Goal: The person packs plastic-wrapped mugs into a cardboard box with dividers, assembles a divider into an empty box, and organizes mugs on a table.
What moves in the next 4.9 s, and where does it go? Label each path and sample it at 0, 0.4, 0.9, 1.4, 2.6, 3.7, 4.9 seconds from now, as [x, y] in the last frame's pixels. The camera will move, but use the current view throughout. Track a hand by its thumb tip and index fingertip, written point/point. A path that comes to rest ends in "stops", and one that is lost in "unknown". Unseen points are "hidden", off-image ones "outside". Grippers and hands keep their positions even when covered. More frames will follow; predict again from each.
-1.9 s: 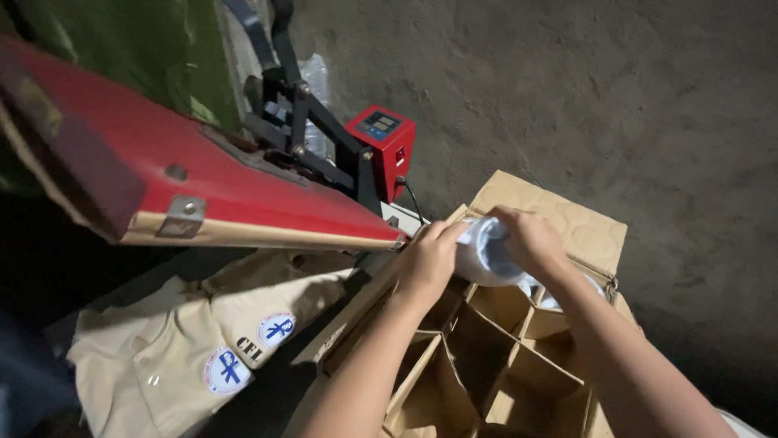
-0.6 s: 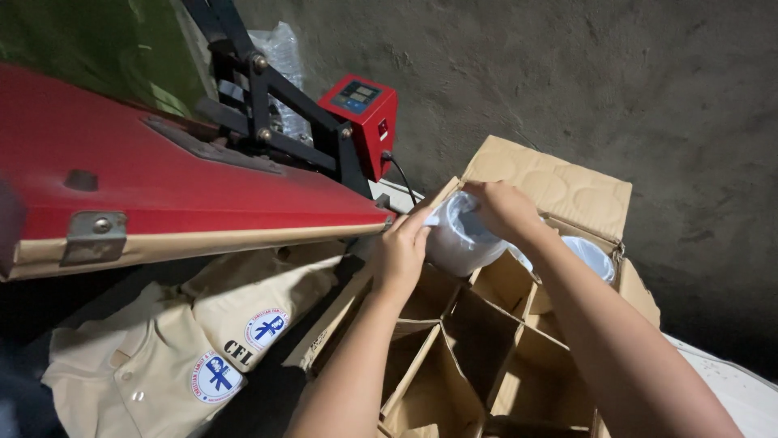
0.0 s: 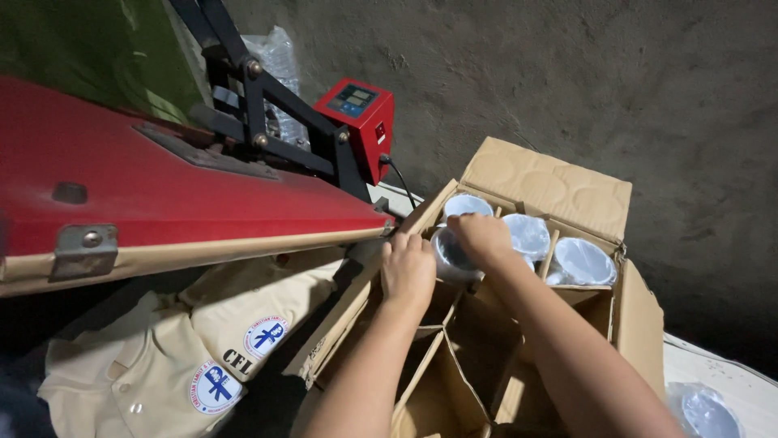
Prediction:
white plastic-wrapped mug: [455, 253] [449, 255] [441, 259] [440, 259] [438, 259] [423, 262] [421, 256]
left hand: [423, 252]/[423, 247] [418, 254]/[418, 252] [410, 248]/[415, 241] [436, 287]/[423, 272] [407, 238]/[408, 240] [386, 239]/[384, 246] [401, 244]/[394, 240]
right hand: [458, 231]/[458, 232] [466, 237]/[455, 227] [463, 262]/[464, 263] [458, 281]/[456, 261] [447, 261]/[426, 221] [416, 286]/[436, 244] [408, 274]/[416, 228]

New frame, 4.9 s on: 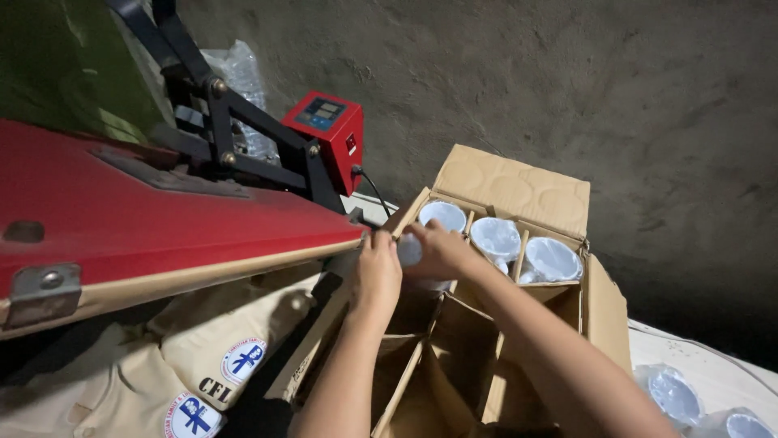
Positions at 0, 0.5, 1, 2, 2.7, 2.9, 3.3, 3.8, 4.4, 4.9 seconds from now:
white plastic-wrapped mug: [415, 255] [443, 213] [425, 234] [422, 258] [418, 265] [415, 264] [420, 264] [417, 259] [393, 253] [393, 253]
left hand: [396, 245]/[389, 241] [420, 253]/[435, 203] [435, 276]/[413, 213] [414, 286]/[414, 266] [421, 297]/[416, 271] [400, 290]/[417, 273] [416, 278]/[424, 270] [435, 286]/[425, 286] [485, 273]/[456, 271] outside
right hand: [404, 273]/[408, 229] [464, 185]/[460, 189] [458, 228]/[459, 203] [446, 257]/[454, 251] [447, 273]/[447, 268] [437, 268]/[438, 269] [462, 271]/[450, 262] [463, 294]/[449, 273] outside outside

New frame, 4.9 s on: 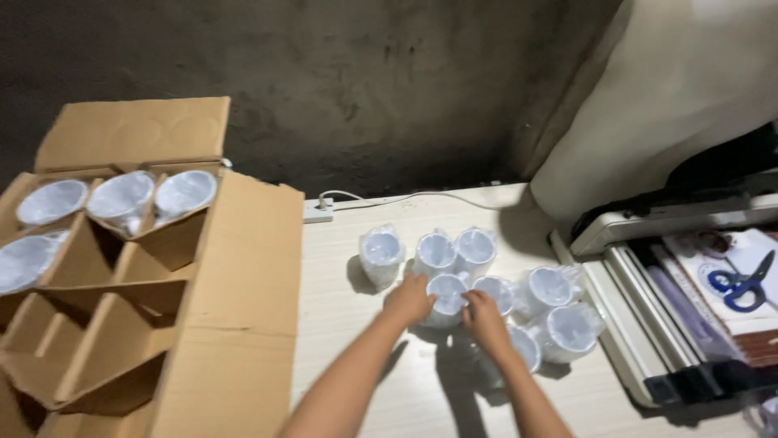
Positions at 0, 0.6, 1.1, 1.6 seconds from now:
white plastic-wrapped mug: [445, 301] [444, 294] [434, 268] [161, 216]
left hand: [434, 301]/[424, 285] [430, 305]/[424, 287] [407, 273]/[413, 239] [107, 222]/[135, 175]
right hand: [462, 310]/[462, 297] [453, 307]/[460, 288] [448, 259]/[451, 247] [193, 206]/[213, 191]

